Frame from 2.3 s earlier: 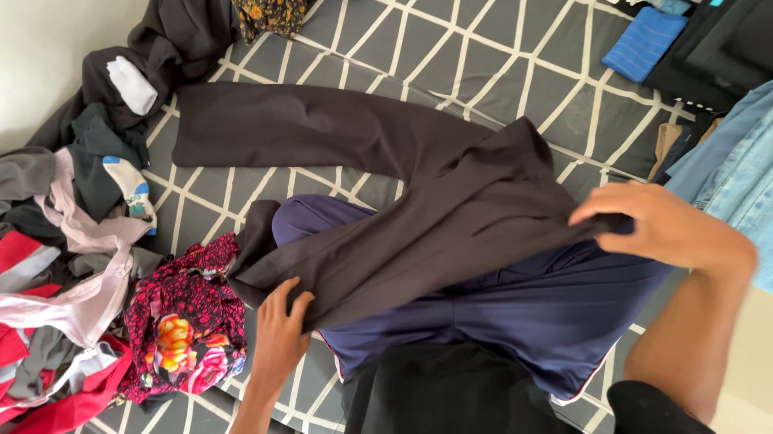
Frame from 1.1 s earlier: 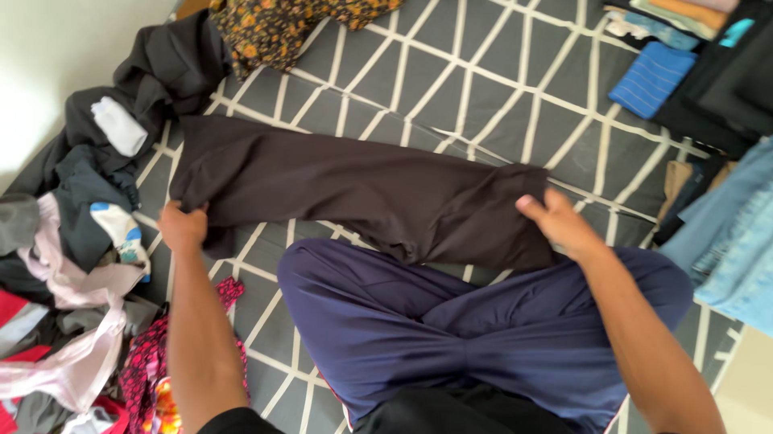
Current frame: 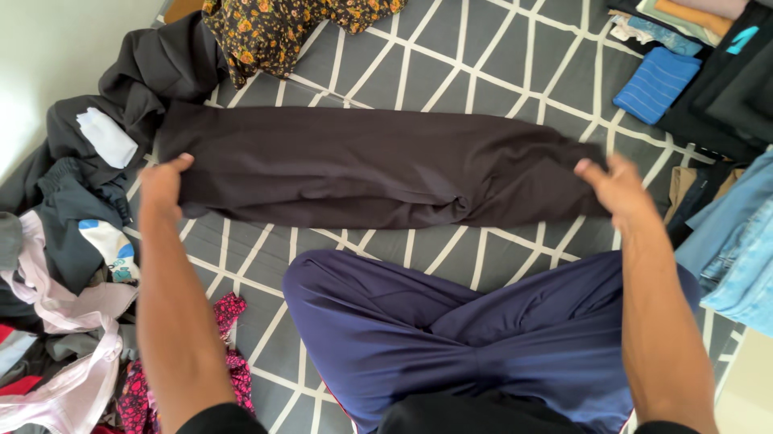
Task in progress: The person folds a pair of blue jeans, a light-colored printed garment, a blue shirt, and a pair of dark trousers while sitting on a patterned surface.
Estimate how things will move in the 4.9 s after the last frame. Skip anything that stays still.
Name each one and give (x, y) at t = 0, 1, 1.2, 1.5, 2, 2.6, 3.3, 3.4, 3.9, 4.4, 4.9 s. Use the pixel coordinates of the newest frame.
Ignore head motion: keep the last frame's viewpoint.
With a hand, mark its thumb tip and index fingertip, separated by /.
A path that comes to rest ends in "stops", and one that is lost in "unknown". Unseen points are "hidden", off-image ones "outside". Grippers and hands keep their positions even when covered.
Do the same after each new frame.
dark brown trousers: (386, 169) (415, 197) (417, 199) (409, 196) (410, 199) (393, 147) (391, 156) (387, 160) (396, 163) (407, 163) (403, 166)
left hand: (189, 157)/(172, 160) (228, 202)/(196, 208) (210, 209)/(190, 210) (189, 213)/(174, 222) (209, 216)/(190, 226) (171, 170)/(142, 172) (204, 212)/(201, 225) (199, 225)/(198, 231) (193, 214)/(181, 229) (188, 255)/(198, 262) (186, 214)/(170, 209)
right hand: (583, 160)/(607, 153) (616, 147)/(618, 137) (630, 145)/(637, 128) (634, 146)/(632, 137) (611, 152)/(640, 152) (630, 62)/(634, 77) (595, 99)/(607, 90) (614, 107)/(619, 101) (423, 175)/(422, 151) (361, 203)/(354, 181) (349, 204)/(344, 190)

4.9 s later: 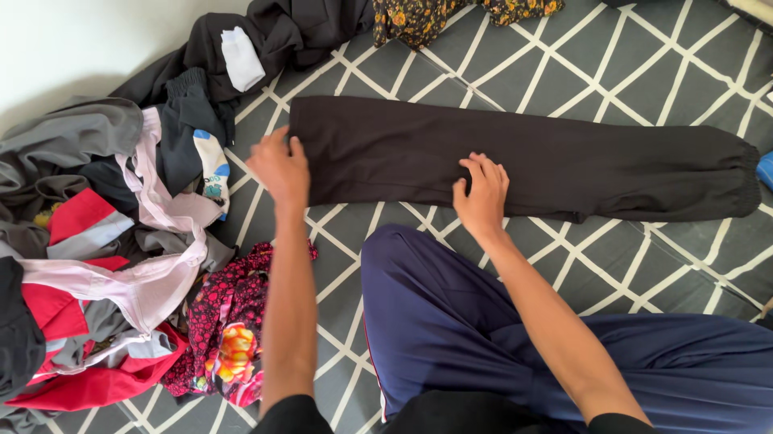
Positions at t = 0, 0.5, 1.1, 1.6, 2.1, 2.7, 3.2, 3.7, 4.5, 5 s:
dark brown trousers: (513, 159) (507, 166) (488, 158) (501, 149) (520, 155) (519, 181) (505, 213) outside (732, 241) outside
left hand: (302, 142)/(289, 133) (333, 169)/(322, 167) (215, 108)/(213, 110) (546, 181)/(557, 163) (586, 225)/(632, 209) (531, 208)/(525, 199) (521, 161)/(545, 144) outside (486, 268)/(549, 273) outside
right hand: (460, 178)/(459, 163) (366, 213)/(373, 177) (572, 206)/(586, 165) (705, 176)/(749, 165) (658, 253)/(686, 241) (672, 222)/(676, 211) (733, 178)/(740, 160) outside outside outside

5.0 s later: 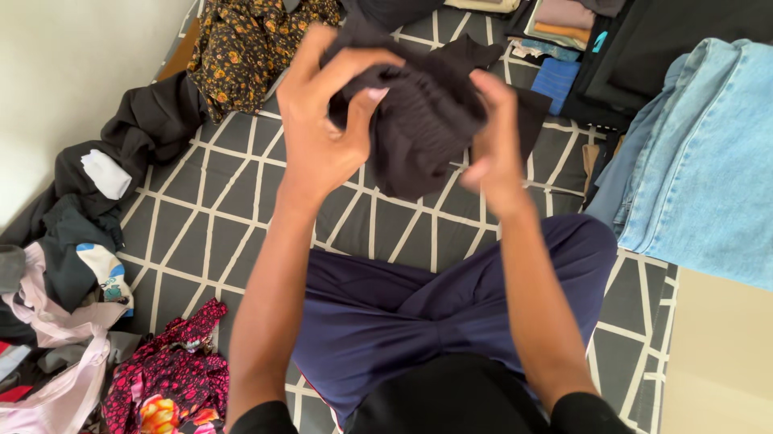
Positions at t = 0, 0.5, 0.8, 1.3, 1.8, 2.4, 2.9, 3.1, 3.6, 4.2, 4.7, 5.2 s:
dark brown trousers: (423, 121) (317, 71) (292, 127) (314, 146) (325, 167) (224, 110) (313, 142) (348, 171) (334, 169) (329, 178) (331, 201) (327, 204)
right hand: (457, 167)/(466, 81) (473, 109)/(477, 112) (579, 26)/(577, 46) (354, 119)/(350, 62) (315, 124)/(303, 81) (476, 116)/(426, 72) (532, 50)/(525, 38) (491, 117)/(524, 113) (496, 122)/(509, 118) (518, 157)/(525, 152) (517, 142)/(524, 140) (459, 155)/(470, 156)

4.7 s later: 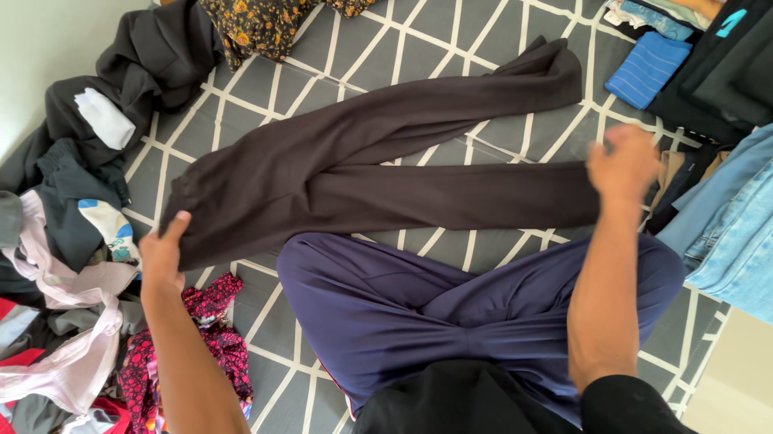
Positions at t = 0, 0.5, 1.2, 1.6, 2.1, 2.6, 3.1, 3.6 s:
dark brown trousers: (362, 181) (355, 179) (368, 171) (347, 120) (357, 127) (387, 184) (402, 201) (398, 135)
left hand: (182, 217)/(183, 221) (179, 236)/(168, 240) (213, 193)/(193, 192) (154, 90)/(125, 91) (195, 107)/(182, 98) (144, 248)/(149, 235) (233, 198)/(183, 207) (136, 172)/(114, 178)
right hand: (593, 146)/(602, 145) (516, 146)/(528, 147) (577, 8)/outside outside (563, 2)/outside (661, 170)/(646, 157) (573, 171)/(622, 165) (649, 95)/(644, 91)

